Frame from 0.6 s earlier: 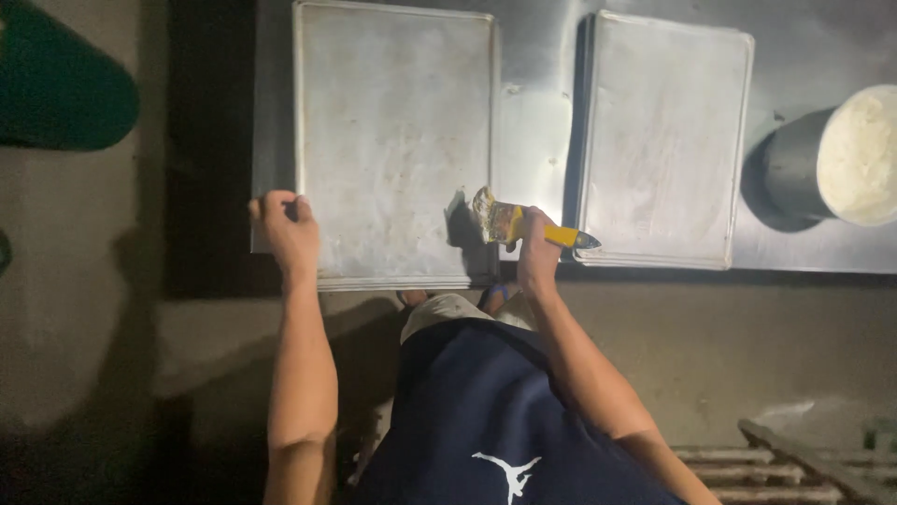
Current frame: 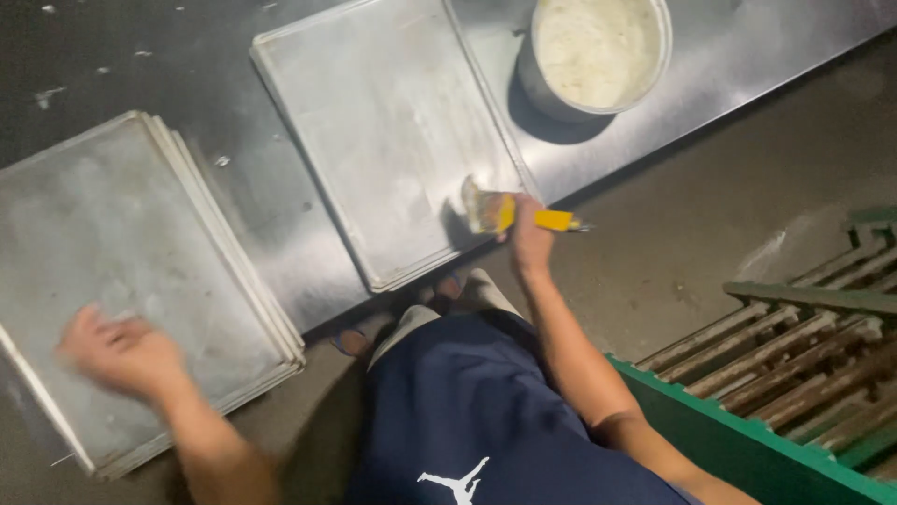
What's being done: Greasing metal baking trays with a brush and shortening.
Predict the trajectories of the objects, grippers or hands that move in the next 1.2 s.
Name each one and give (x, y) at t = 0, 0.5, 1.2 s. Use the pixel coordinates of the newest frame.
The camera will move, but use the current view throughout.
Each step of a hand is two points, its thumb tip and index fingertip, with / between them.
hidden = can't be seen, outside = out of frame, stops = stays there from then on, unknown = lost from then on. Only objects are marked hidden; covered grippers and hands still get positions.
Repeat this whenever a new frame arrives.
yellow-handled brush: (521, 215) (651, 30) (561, 156)
left hand: (131, 333)/(102, 310) (327, 206)/(294, 166) (339, 206)/(298, 160)
right hand: (522, 195)/(503, 201) (657, 9)/(647, 31) (559, 135)/(545, 134)

